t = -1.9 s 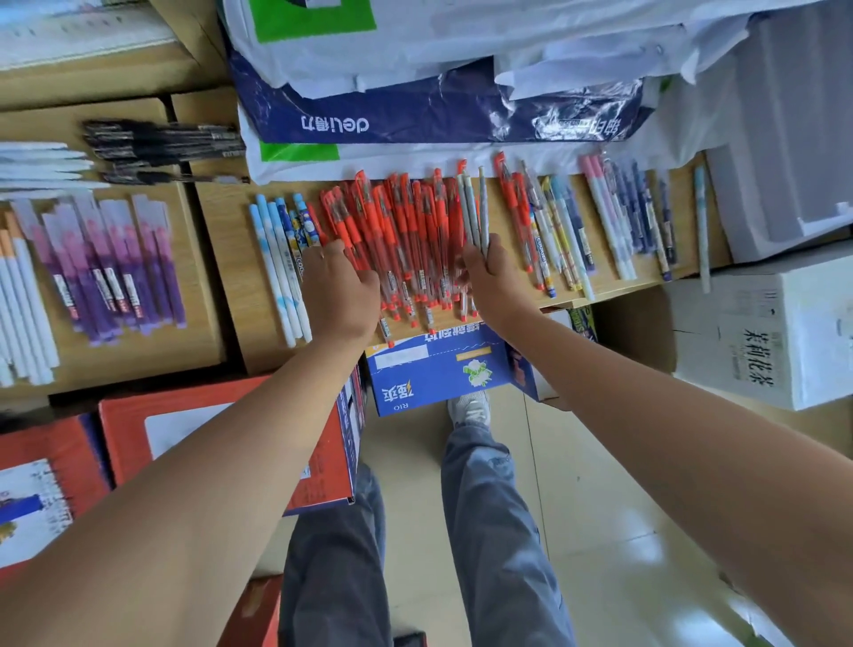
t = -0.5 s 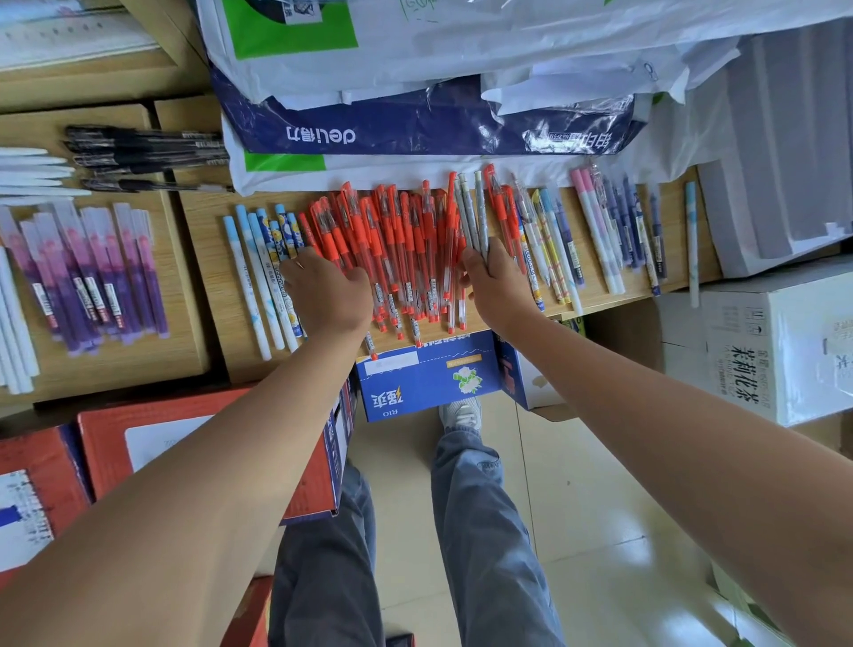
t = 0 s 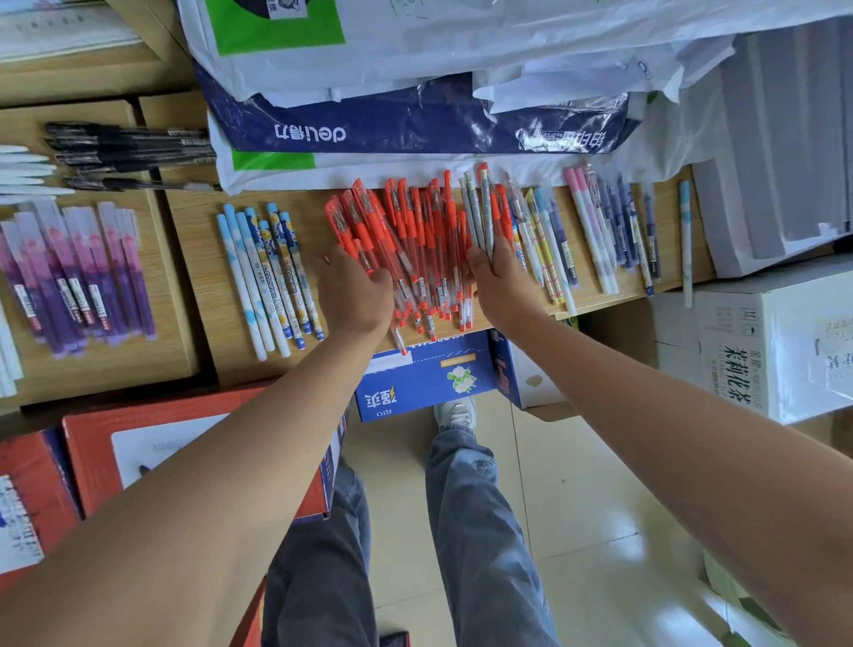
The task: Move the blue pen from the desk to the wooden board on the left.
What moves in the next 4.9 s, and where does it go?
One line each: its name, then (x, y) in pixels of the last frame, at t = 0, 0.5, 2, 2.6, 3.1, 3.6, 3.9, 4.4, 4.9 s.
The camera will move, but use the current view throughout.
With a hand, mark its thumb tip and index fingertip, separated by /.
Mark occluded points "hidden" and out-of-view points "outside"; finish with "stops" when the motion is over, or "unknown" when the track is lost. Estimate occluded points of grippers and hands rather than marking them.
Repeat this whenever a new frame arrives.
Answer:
bunch of red gel pens: (407, 251) (427, 247) (419, 245) stops
bunch of grey and white pens: (478, 224) (501, 219) (331, 245) (296, 277) (288, 288) (286, 257) stops
bunch of light blue capped white pens: (252, 282) (252, 282) (252, 282) (252, 282) (252, 282) (252, 282) (222, 274) (216, 278) (201, 281)
left hand: (372, 267)/(343, 255) (388, 265)/(371, 248) (296, 278)/(234, 253) (277, 284)/(217, 262) (282, 284)/(216, 259) (234, 287)/(202, 271) (246, 287)/(201, 274) (245, 304)/(202, 282) (232, 298)/(192, 289)
right hand: (473, 245)/(478, 265) (495, 238)/(493, 255) (344, 269)/(349, 282) (321, 304)/(342, 301) (297, 295)/(335, 275) (303, 288)/(321, 292) (255, 286)/(281, 282) (261, 292)/(273, 285) (260, 299)/(263, 276)

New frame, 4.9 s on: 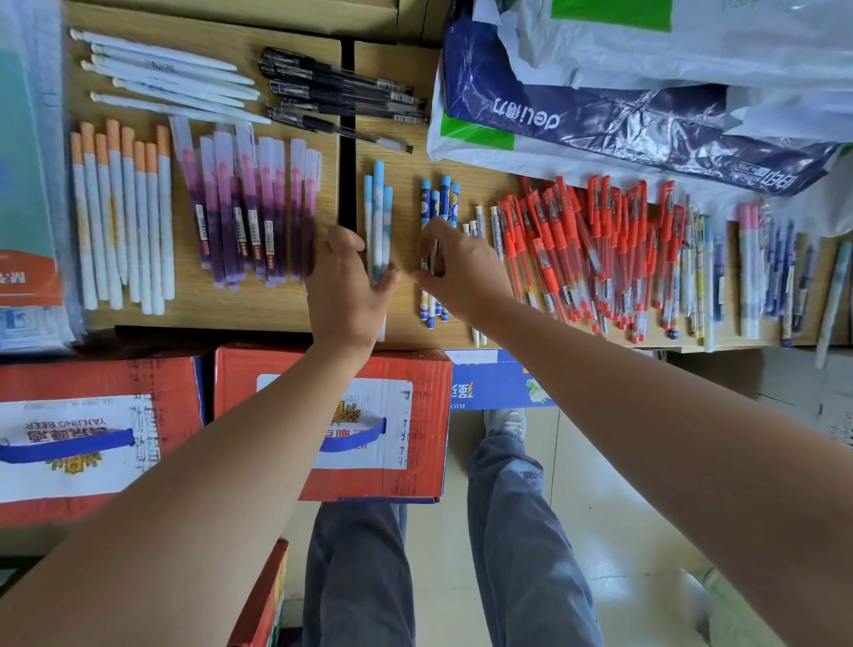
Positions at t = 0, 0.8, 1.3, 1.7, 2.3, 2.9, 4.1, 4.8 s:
bunch of light blue capped white pens: (377, 240) (387, 240) (372, 231) (413, 239) (373, 248) (396, 250) stops
left hand: (396, 264)/(358, 246) (384, 269)/(360, 274) (368, 264)/(350, 253) (404, 279)/(390, 266) (365, 275)/(380, 288) (339, 270)/(344, 259) (370, 260)/(359, 219) (360, 254)/(364, 232)
right hand: (418, 271)/(425, 248) (409, 258)/(404, 251) (420, 254)/(412, 252) (393, 223)/(404, 242) (369, 226)/(377, 241) (395, 261)/(405, 244) (421, 237)/(418, 228) (434, 243)/(432, 239)

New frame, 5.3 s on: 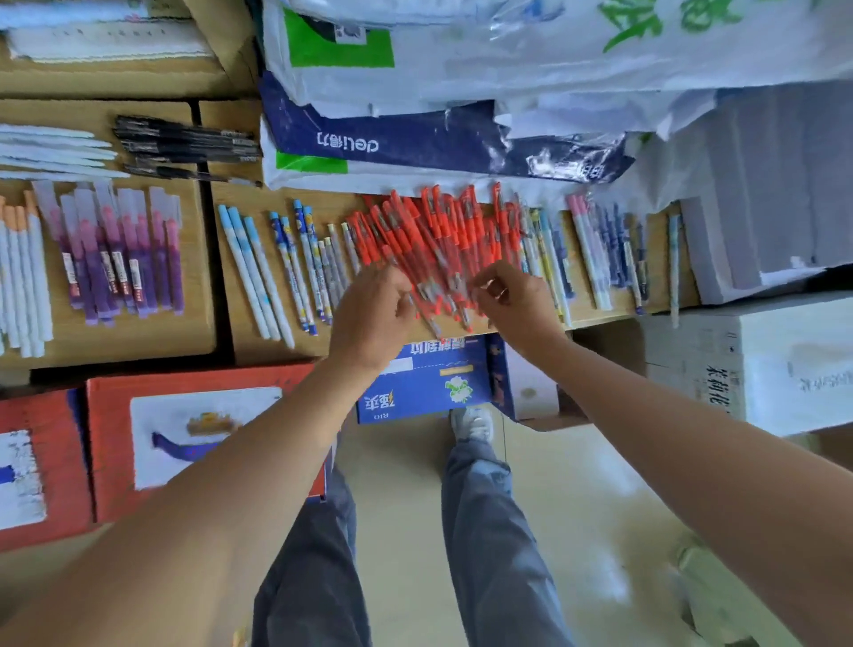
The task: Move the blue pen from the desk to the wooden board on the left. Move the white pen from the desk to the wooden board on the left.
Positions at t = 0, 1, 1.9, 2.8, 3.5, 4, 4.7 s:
light blue capped white pen: (554, 267) (554, 267) (558, 261) (507, 238) (291, 284) (279, 279) (290, 278)
left hand: (402, 295)/(404, 286) (524, 286)/(531, 260) (524, 290)/(542, 257) (465, 272)/(473, 256) (257, 313)/(239, 274) (256, 311)/(248, 278) (270, 301)/(247, 266)
right hand: (480, 291)/(475, 286) (590, 277)/(608, 261) (568, 275)/(575, 274) (509, 262)/(516, 264) (306, 301)/(310, 313) (296, 283)/(299, 289) (305, 276)/(301, 269)

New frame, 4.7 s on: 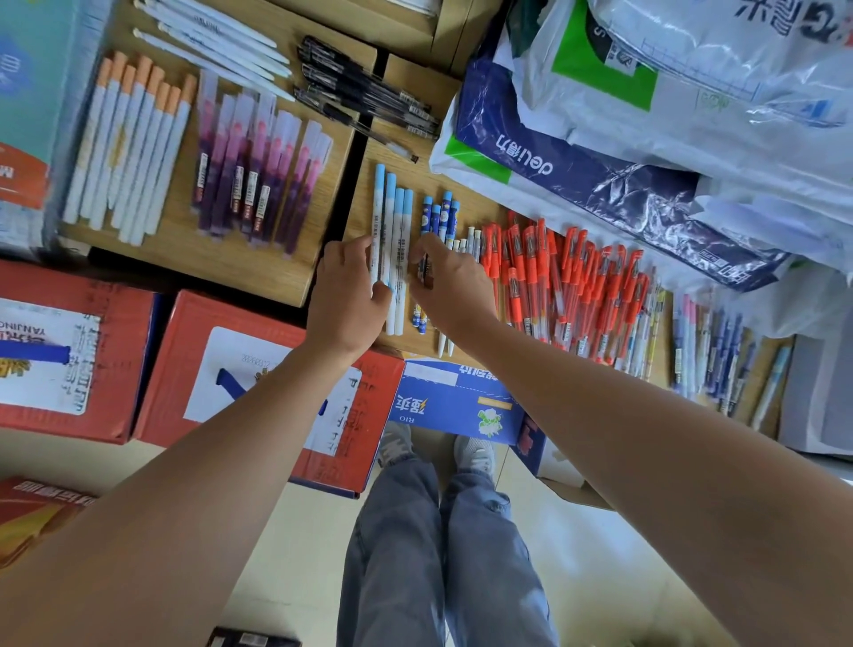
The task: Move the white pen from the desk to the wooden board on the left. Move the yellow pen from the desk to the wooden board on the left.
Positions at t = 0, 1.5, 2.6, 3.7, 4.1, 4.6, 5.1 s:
dark blue cartoon pen: (633, 351) (633, 351) (636, 328) (680, 360) (713, 372) (629, 390) (501, 375)
dark blue cartoon pen: (730, 370) (730, 370) (730, 370) (732, 369) (707, 381) (630, 394) (507, 380)
left hand: (377, 279)/(368, 235) (585, 359)/(609, 333) (600, 355)/(605, 336) (690, 360)/(674, 374) (718, 380)/(717, 391) (637, 341)/(623, 371) (491, 320)/(483, 349)
right hand: (420, 268)/(417, 258) (641, 365)/(641, 350) (629, 361)/(643, 374) (728, 398)/(736, 410) (703, 413)/(718, 415) (637, 412)/(628, 421) (521, 399)/(505, 404)

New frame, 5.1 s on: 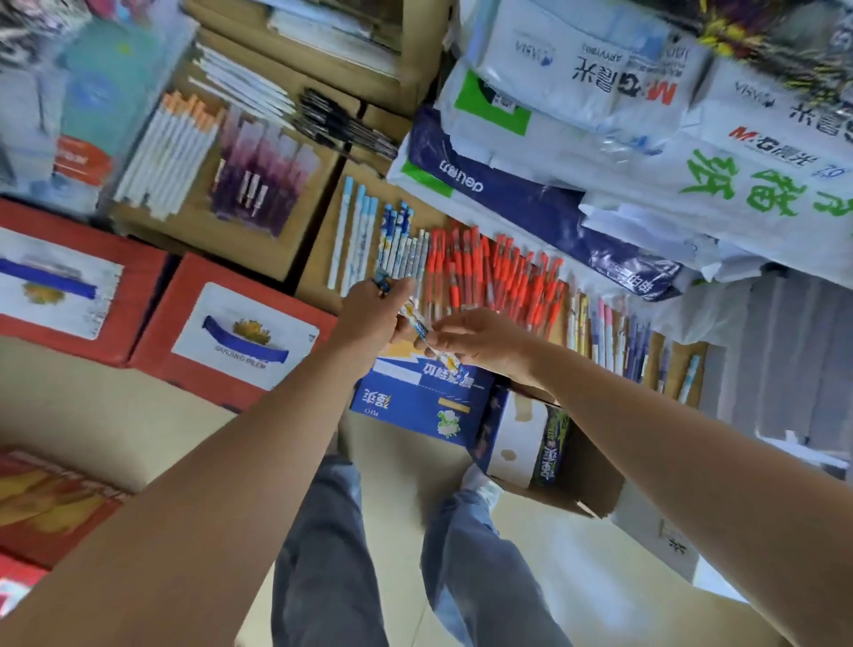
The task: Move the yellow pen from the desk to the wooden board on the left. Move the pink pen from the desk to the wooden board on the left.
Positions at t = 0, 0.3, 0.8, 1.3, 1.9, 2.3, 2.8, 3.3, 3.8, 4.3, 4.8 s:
bunch of red gel pens: (493, 277) (493, 277) (493, 277) (493, 277) (493, 277) (493, 277) (492, 286) (497, 289) (509, 295) (518, 287) (508, 286)
dark blue cartoon pen: (414, 320) (396, 271) (393, 244) (395, 244) hidden hidden hidden hidden hidden hidden hidden
dark blue cartoon pen: (421, 327) (400, 278) (394, 250) (397, 248) hidden hidden hidden hidden hidden hidden hidden
left hand: (411, 278)/(402, 299) (346, 258)/(345, 261) (330, 256)/(331, 216) (334, 255)/(334, 221) (412, 274)/(421, 276) (445, 291)/(434, 265) (464, 273)/(430, 237) (460, 282)/(431, 251) (475, 298)/(454, 273) (501, 283)/(451, 246) (484, 287)/(458, 264)
right hand: (428, 338)/(419, 346) (391, 284)/(405, 291) (380, 258)/(392, 262) (381, 259)/(400, 252) (491, 309)/(489, 302) (516, 309)/(536, 295) (529, 318)/(568, 292) (534, 313)/(566, 292) (543, 316)/(562, 307) (524, 300)/(575, 287) (510, 303)/(567, 287)

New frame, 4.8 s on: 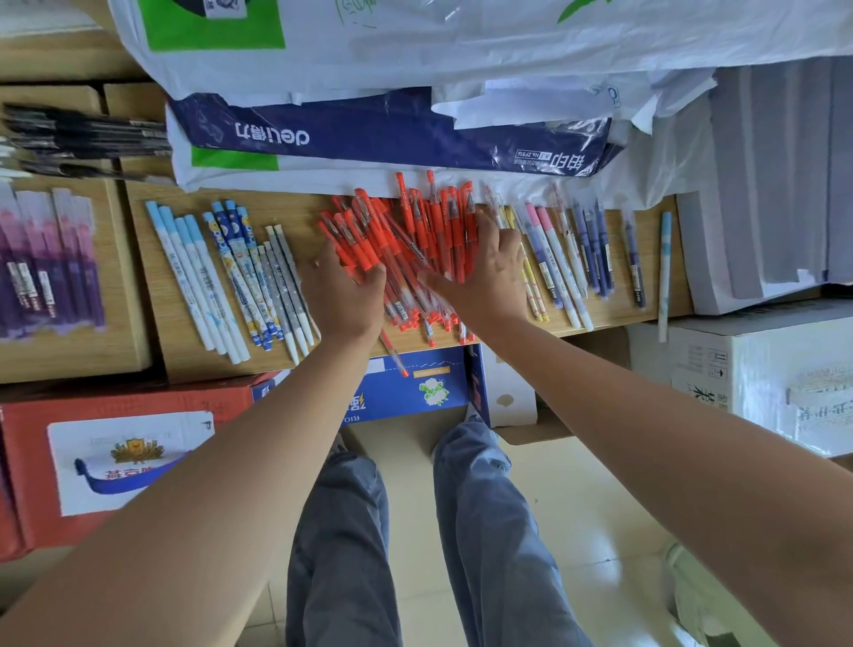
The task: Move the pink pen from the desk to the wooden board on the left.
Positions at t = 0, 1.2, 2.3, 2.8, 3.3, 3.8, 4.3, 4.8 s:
bunch of red gel pens: (404, 251) (403, 259) (424, 259) (436, 246) stops
clear white gel pen: (496, 213) (496, 213) (496, 213) (496, 213) (531, 232) (492, 270) (508, 272) (550, 260)
clear white gel pen: (572, 247) (572, 247) (572, 247) (572, 247) (572, 247) (572, 247) (561, 255) (556, 256)
left hand: (381, 261)/(341, 244) (357, 288)/(338, 280) (383, 252)/(362, 239) (388, 254)/(362, 225) (448, 259)/(456, 242) (497, 234)/(483, 268) (522, 237)/(494, 266) (555, 231)/(551, 247)
right hand: (419, 266)/(481, 209) (424, 269)/(480, 210) (447, 265)/(481, 219) (521, 261)/(522, 238) (523, 257)/(538, 257) (569, 264)/(574, 258) (565, 258)/(579, 260) (557, 279)/(559, 284)

